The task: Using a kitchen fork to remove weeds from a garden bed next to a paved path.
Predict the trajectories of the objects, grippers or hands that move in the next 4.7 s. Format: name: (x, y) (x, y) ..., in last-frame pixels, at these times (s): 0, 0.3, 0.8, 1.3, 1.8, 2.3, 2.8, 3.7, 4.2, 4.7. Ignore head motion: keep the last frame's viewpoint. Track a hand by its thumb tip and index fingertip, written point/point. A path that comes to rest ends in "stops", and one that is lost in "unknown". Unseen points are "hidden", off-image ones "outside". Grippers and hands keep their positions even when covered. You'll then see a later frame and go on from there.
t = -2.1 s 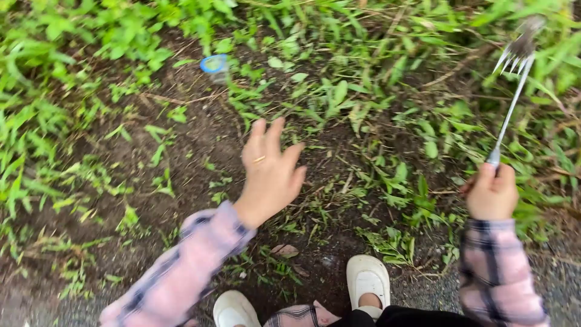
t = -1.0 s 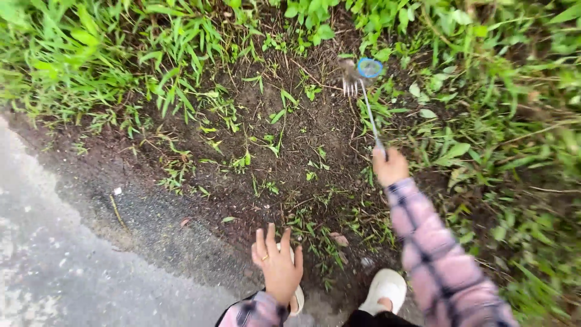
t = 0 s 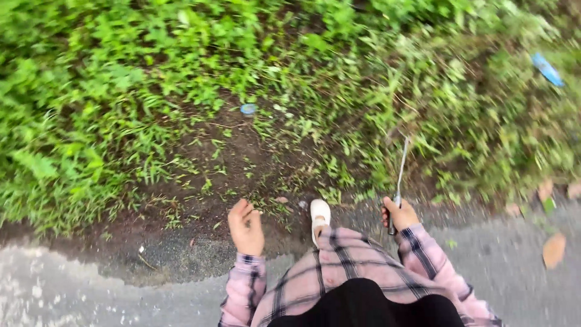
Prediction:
metal weeding fork: (401, 173) (445, 237) (493, 263) (543, 259) (530, 217) (554, 205) outside (495, 104) (431, 76) (465, 102)
bundle of pulled weeds: hidden hidden hidden hidden hidden (566, 119) (566, 119) (483, 102) (388, 95) (393, 100)
left hand: (255, 211)/(243, 200) (252, 253)/(240, 243) (307, 257)/(296, 248) (386, 230)/(378, 218) (376, 173)/(369, 163) (436, 162)/(422, 158) (455, 183)/(446, 173) (399, 210)/(391, 205) (391, 208)/(379, 203) (435, 181)/(423, 175)
right hand: (383, 200)/(385, 207) (433, 262)/(437, 270) (486, 295)/(481, 304) (540, 285)/(548, 297) (529, 239)/(534, 250) (558, 226)/(565, 236) (575, 165)/outside (505, 126)/(508, 124) (455, 99)/(455, 95) (570, 171)/(566, 168)

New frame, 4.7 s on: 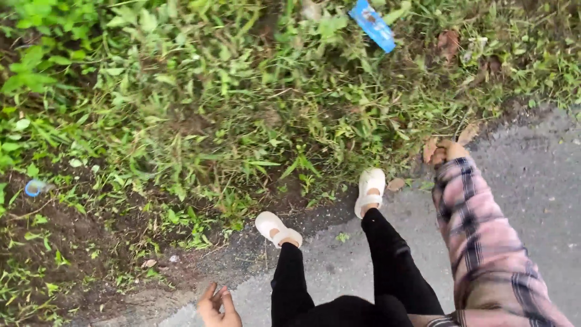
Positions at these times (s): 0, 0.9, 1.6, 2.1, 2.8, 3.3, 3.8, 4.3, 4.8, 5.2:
metal weeding fork: (263, 122) (368, 106) (264, 111) (137, 118) (226, 121) (366, 170) (442, 128) hidden hidden hidden
bundle of pulled weeds: (204, 123) (204, 123) (171, 113) (152, 111) (227, 89) (227, 89) (227, 89) (227, 89) (227, 89) (251, 76)
blue plastic wrapper: (372, 25) (372, 25) (372, 25) (372, 25) (372, 25) (372, 25) (372, 25) (372, 25) (372, 25) (259, 73)
left hand: (224, 291)/(210, 286) (209, 268)/(194, 264) (162, 307)/(144, 306) (181, 313)/(165, 306) outside/(154, 322) (118, 305)/(100, 298) (213, 221)/(198, 208) (295, 209)/(283, 199) (240, 263)/(225, 255) (188, 305)/(177, 304)
right hand: (434, 148)/(431, 142) (331, 137)/(338, 133) (153, 168)/(169, 173) (172, 142)/(188, 149) (235, 148)/(250, 152) (367, 193)/(370, 204) (433, 152)/(427, 162) (486, 63)/(483, 67) (331, 95)/(332, 103) (255, 135)/(257, 138)

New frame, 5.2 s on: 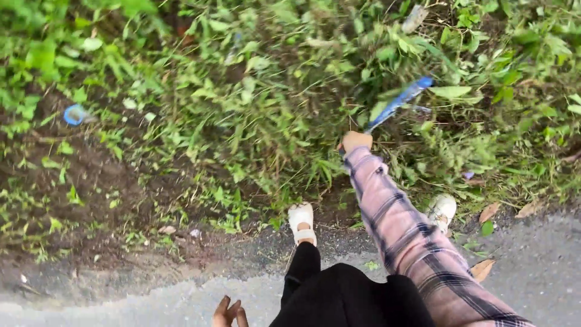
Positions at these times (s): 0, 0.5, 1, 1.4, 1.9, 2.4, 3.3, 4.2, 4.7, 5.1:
metal weeding fork: hidden (270, 157) (278, 146) (339, 156) (354, 162) (377, 185) (384, 109) (488, 137) (327, 147) (194, 156)
bundle of pulled weeds: (363, 91) (353, 118) (331, 91) (353, 87) (343, 102) (366, 110) (343, 93) (365, 121) (333, 131) (248, 127)
blue plastic wrapper: (399, 102) (258, 96) (258, 96) (258, 96) (258, 96) (258, 96) (258, 96) (258, 96) (258, 96) hidden
left hand: (240, 307)/(224, 299) (198, 326)/(185, 320) (191, 325)/(172, 315) (223, 318)/(207, 307) (291, 209)/(274, 186) (358, 167)/(339, 156) (312, 157)/(302, 151) (246, 282)/(242, 275) (165, 302)/(165, 296) outside
right hand: (343, 150)/(344, 154) (238, 196)/(250, 187) (297, 189)/(302, 189) (357, 207)/(362, 205) (388, 214)/(393, 209) (404, 238)/(412, 231) (381, 181)/(389, 177) (460, 158)/(460, 160) (302, 179)/(307, 184) (181, 181)/(181, 185)

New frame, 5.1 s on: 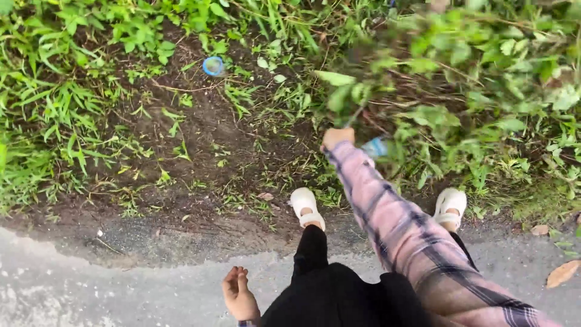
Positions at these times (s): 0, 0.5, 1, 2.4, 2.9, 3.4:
metal weeding fork: (358, 113) (292, 101) (388, 121) (424, 146) (421, 167) (436, 149)
bundle of pulled weeds: (418, 91) (335, 62) (370, 78) (422, 81) (404, 100) (434, 96)
left hand: (241, 276)/(236, 271) (218, 274)/(214, 269) (236, 271)/(231, 265) (399, 116)/(397, 109) (338, 91)/(339, 94) (395, 99)/(406, 52)
right hand: (336, 137)/(334, 142) (293, 147)/(301, 136) (409, 177)/(417, 169) (434, 205)/(440, 197) (449, 231)/(457, 224) (460, 209)/(472, 206)

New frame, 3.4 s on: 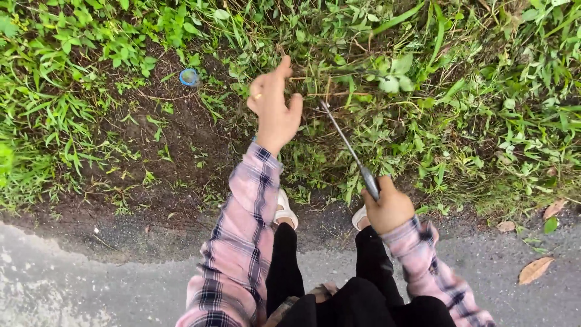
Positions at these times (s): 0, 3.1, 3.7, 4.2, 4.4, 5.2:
metal weeding fork: (345, 141) (352, 150) (366, 163) (359, 158) (353, 143) (383, 136)
bundle of pulled weeds: (340, 95) (333, 112) (331, 99) (332, 100) (335, 95) (323, 98)
left hand: (289, 99)/(287, 60) (422, 173)/(406, 129) (326, 124)/(322, 112) (331, 122)/(319, 121) (336, 128)/(328, 129) (189, 100)/(178, 105)
right hand: (366, 192)/(376, 190) (389, 207)/(408, 191) (384, 223)/(389, 219) (375, 217)/(380, 213) (352, 202)/(357, 198) (400, 189)/(408, 194)

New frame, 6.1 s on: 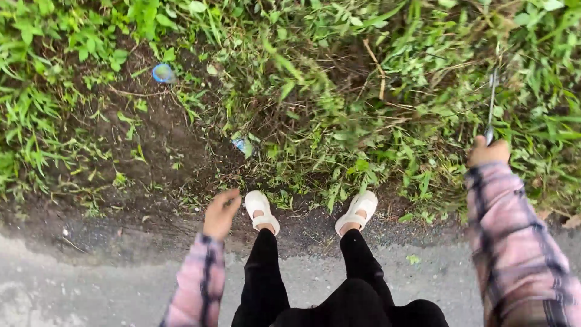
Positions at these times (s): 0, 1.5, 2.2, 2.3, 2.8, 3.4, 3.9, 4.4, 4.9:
metal weeding fork: (492, 100) (255, 142) (224, 115) (226, 126) outside (366, 203) (321, 279) outside outside
bundle of pulled weeds: (331, 91) (245, 48) (268, 45) (264, 38) (274, 37) (274, 37) (274, 37) (274, 37) (285, 47)
left hand: (238, 198)/(236, 192) (194, 296)/(197, 296) (178, 285)/(181, 279) (171, 279)/(173, 272) (113, 295)/(116, 287) (144, 321)/(146, 314) (230, 273)/(218, 252) (269, 241)/(273, 229) (170, 235)/(126, 145)
right hand: (477, 136)/(484, 148) (272, 191)/(274, 178) (253, 187)/(255, 188) (245, 196)/(246, 197) (235, 57)/(217, 76) (355, 254)/(363, 256) outside outside outside

